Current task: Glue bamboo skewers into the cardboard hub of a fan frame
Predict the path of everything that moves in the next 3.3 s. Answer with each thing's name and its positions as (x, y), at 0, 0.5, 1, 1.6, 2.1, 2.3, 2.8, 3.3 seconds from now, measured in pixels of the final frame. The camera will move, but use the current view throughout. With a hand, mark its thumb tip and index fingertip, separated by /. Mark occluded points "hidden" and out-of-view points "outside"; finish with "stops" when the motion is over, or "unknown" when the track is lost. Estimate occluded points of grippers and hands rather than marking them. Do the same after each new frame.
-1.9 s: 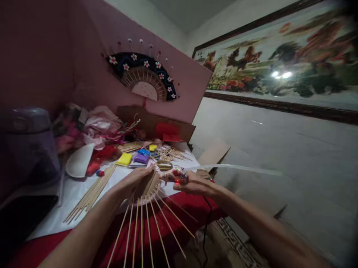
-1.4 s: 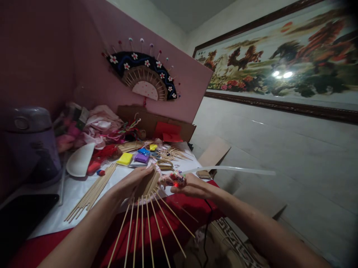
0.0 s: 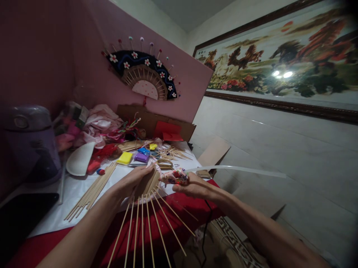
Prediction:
floral-patterned hot glue gun: (178, 178) (176, 180) (177, 176) (183, 169) (192, 182) (194, 185) (187, 174) (185, 172)
right hand: (173, 188)/(174, 188) (172, 191)/(174, 190) (172, 185)/(182, 188) (181, 177)/(185, 175) (188, 188)/(192, 180) (193, 191)/(195, 182) (181, 183)/(182, 183) (178, 179)/(181, 186)

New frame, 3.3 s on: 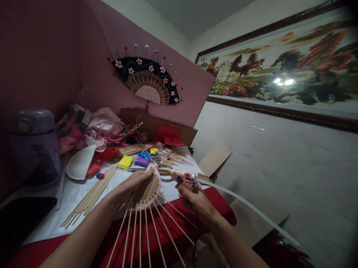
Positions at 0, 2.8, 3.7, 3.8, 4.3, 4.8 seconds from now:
cardboard fan frame with skewer ribs: (146, 196) (152, 249) (146, 200) (146, 199) (147, 195) (147, 195)
floral-patterned hot glue gun: (186, 179) hidden (181, 184) (182, 184) (180, 185) (177, 189)
left hand: (155, 170)/(160, 181) (182, 181)/(188, 174) (144, 188)/(141, 185) (146, 186)/(141, 185) (155, 185)/(154, 187) (152, 181)/(152, 186)

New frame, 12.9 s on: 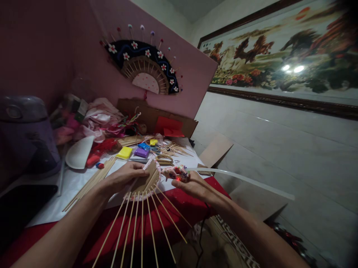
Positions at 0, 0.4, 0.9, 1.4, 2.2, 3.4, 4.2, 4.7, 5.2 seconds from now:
floral-patterned hot glue gun: hidden (178, 173) (178, 174) (178, 177) (177, 181) hidden (178, 175) (178, 173) hidden

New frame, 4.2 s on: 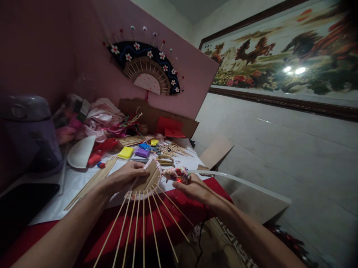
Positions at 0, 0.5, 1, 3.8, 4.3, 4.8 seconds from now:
floral-patterned hot glue gun: (179, 175) (179, 173) hidden (186, 164) stops

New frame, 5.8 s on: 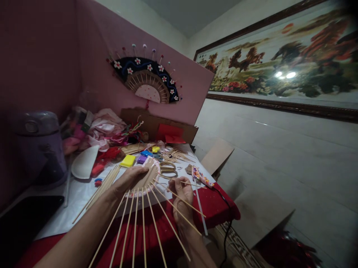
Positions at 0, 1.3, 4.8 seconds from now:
single bamboo skewer: (180, 181) (187, 188) (181, 186)
right hand: (177, 179)/(180, 181) (174, 185)/(174, 184) (166, 182)/(164, 177)

